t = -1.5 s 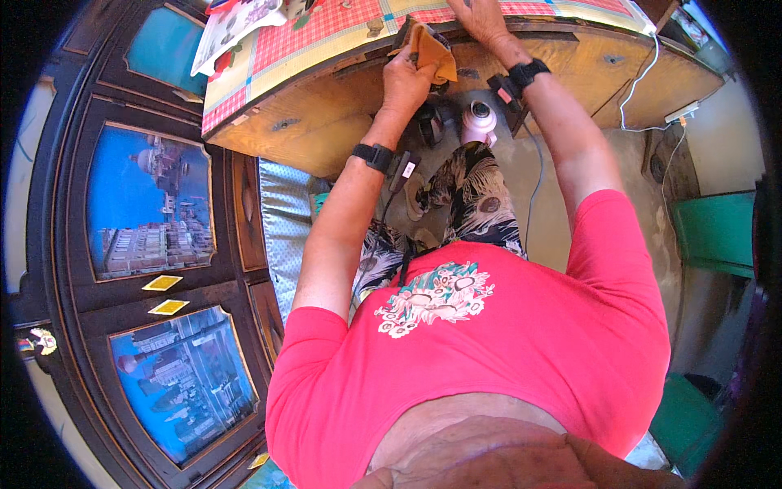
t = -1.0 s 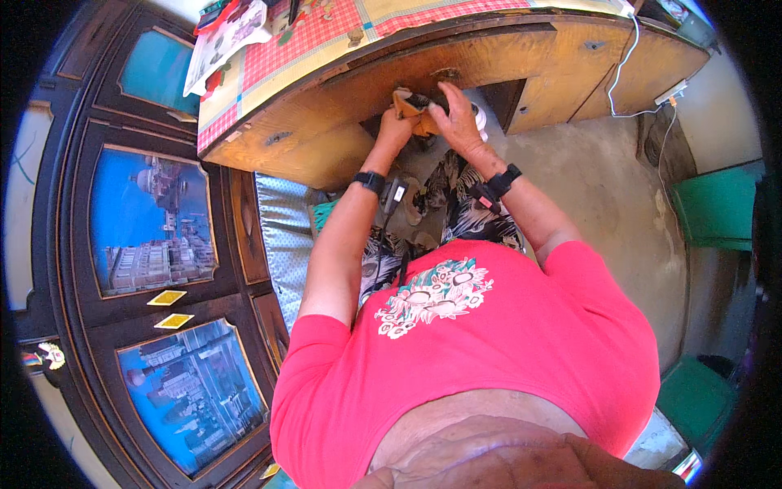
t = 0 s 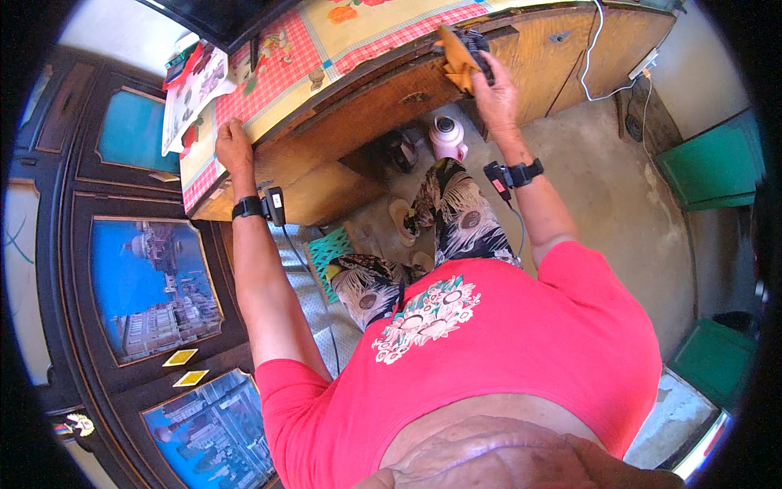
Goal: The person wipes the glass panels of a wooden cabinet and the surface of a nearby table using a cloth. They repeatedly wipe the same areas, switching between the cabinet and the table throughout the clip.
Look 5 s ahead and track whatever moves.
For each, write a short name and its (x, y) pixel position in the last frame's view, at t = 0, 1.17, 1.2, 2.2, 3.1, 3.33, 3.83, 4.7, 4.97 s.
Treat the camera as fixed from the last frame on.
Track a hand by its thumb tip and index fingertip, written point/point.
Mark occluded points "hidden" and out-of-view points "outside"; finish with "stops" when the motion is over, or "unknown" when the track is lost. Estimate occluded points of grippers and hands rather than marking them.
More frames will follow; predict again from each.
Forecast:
black-grey checkered cloth with orange lining: (464, 56) (505, 75) (501, 78) (498, 80) (541, 46) (540, 29) (527, 75) (571, 60) (532, 87)
right hand: (477, 71)/(481, 54) (505, 78)/(514, 73) (501, 81)/(510, 75) (505, 83)/(515, 78) (539, 54)/(545, 37) (546, 42)/(550, 24) (530, 71)/(537, 67) (578, 48)/(581, 48) (536, 73)/(533, 77)

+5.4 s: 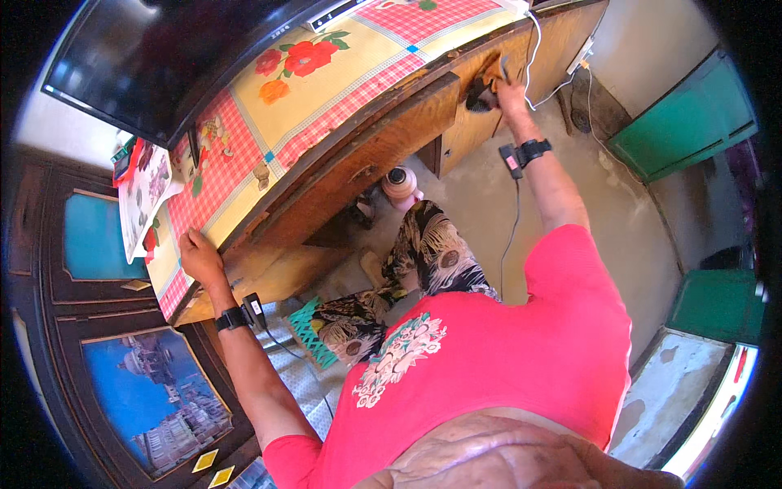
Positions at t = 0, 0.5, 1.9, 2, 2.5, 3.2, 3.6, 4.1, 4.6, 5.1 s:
black-grey checkered cloth with orange lining: (486, 88) (457, 14) (401, 27) (387, 33) (243, 155) (242, 165) (269, 123) (278, 73) (217, 144) (160, 237)
left hand: (191, 227)/(194, 235) (193, 223)/(197, 233) (197, 217)/(202, 225) (197, 217)/(202, 225) (197, 215)/(202, 223) (198, 213)/(195, 217) (282, 152)/(272, 125) (293, 95)/(290, 80) (234, 169)/(235, 162) (177, 248)/(166, 242)
right hand: (495, 77)/(496, 74) (464, 22)/(477, 8) (408, 40)/(403, 28) (392, 46)/(388, 37) (255, 166)/(241, 153) (341, 79)/(344, 68) (342, 82)/(344, 73) (345, 83)/(344, 70) (348, 79)/(345, 66) (349, 76)/(348, 65)

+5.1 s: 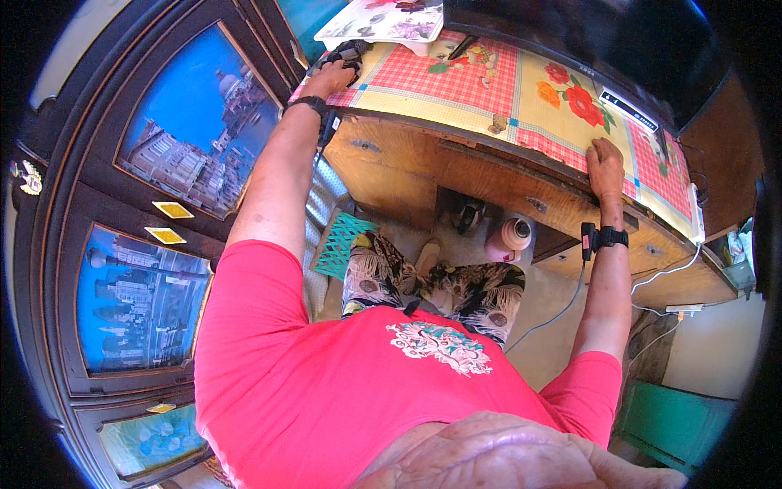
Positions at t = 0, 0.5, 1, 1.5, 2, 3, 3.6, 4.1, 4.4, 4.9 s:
black-grey checkered cloth with orange lining: (347, 56) (389, 56) (456, 87) (349, 58) (328, 67) (524, 114) (453, 101) (328, 12) (334, 26) (395, 21)
left hand: (353, 77)/(347, 65) (397, 81)/(402, 66) (446, 116)/(456, 97) (355, 86)/(357, 75) (348, 84)/(330, 71) (531, 153)/(521, 122) (442, 134)/(441, 108) (324, 18)/(313, 20) (341, 30)/(334, 30) (396, 30)/(397, 29)

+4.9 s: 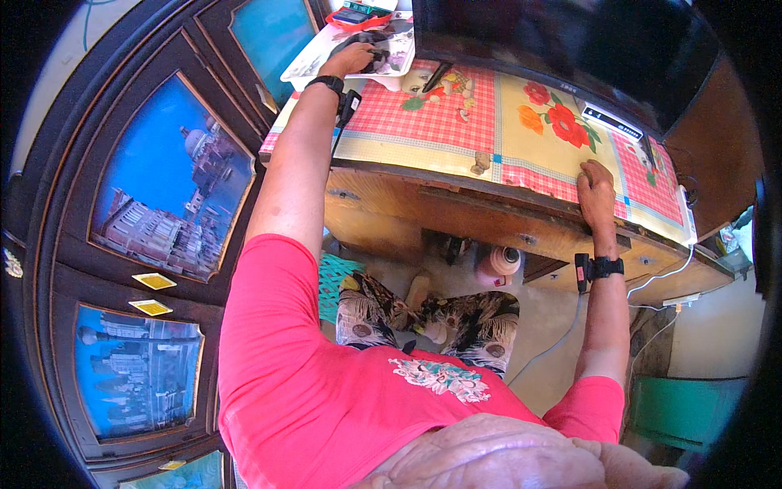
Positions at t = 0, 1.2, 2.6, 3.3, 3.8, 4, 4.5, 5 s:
black-grey checkered cloth with orange lining: (364, 50) (365, 130) (418, 189) (371, 184) (389, 217) (354, 208) (318, 185) (396, 208)
left hand: (365, 60)/(366, 59) (353, 154)/(342, 125) (435, 220)/(417, 204) (398, 191)/(376, 182) (399, 210)/(381, 204) (353, 200)/(342, 201) (328, 179)/(308, 175) (418, 213)/(407, 203)

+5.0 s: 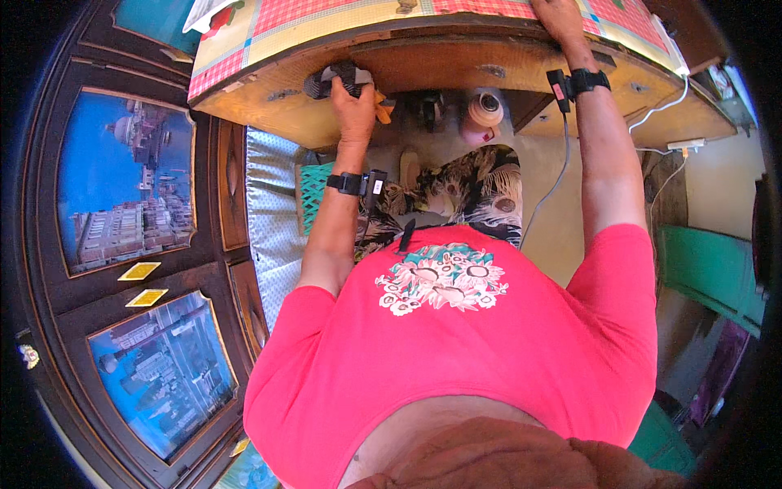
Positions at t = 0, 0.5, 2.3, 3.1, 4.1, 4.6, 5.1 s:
black-grey checkered cloth with orange lining: (346, 86) (399, 133) (558, 72) (590, 76) (563, 66) (504, 94) (443, 75)
left hand: (371, 82)/(355, 77) (381, 143)/(391, 121) (356, 210)/(346, 193) (356, 209)/(346, 193) (359, 210)/(350, 194) (363, 209)/(352, 193) (369, 207)/(359, 190)
right hand: outside (435, 118)/(432, 87) (502, 63)/(522, 50) (580, 65)/(600, 72) (560, 63)/(576, 63) (506, 87)/(515, 89) (447, 70)/(464, 57)

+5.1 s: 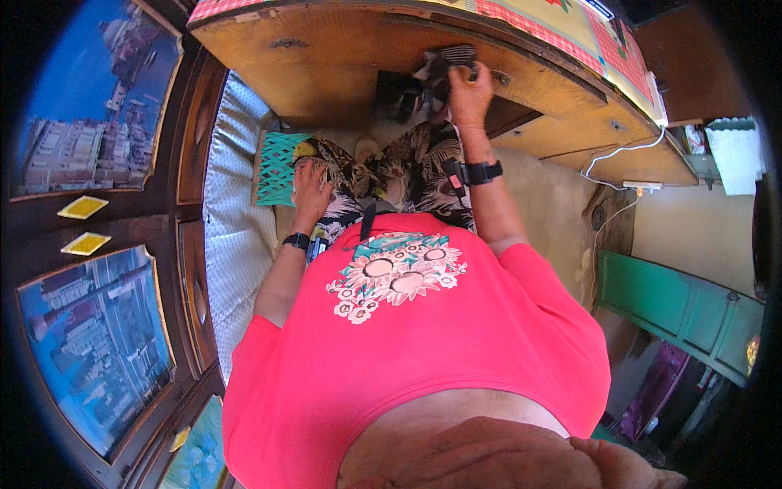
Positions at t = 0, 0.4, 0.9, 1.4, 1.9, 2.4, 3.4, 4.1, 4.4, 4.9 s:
black-grey checkered cloth with orange lining: (445, 71) (448, 53) (415, 48) (376, 69) (395, 66) (376, 106) (251, 249) (215, 336) (210, 305) (203, 208)
left hand: (329, 185)/(322, 167) (328, 192)/(322, 171) (324, 206)/(317, 182) (308, 217)/(302, 195) (302, 241)/(289, 220) (294, 256)/(277, 242) (233, 261)/(233, 259) (209, 335)/(209, 348) (206, 301)/(204, 317) (212, 195)/(198, 212)
right hand: (451, 66)/(470, 60) (447, 51)/(469, 44) (413, 50)/(434, 36) (374, 72)/(388, 55) (394, 71)/(412, 52) (376, 105)/(385, 90) (340, 156)/(329, 141) (345, 145)/(333, 130) (342, 145)/(332, 131) (341, 149)/(330, 137)

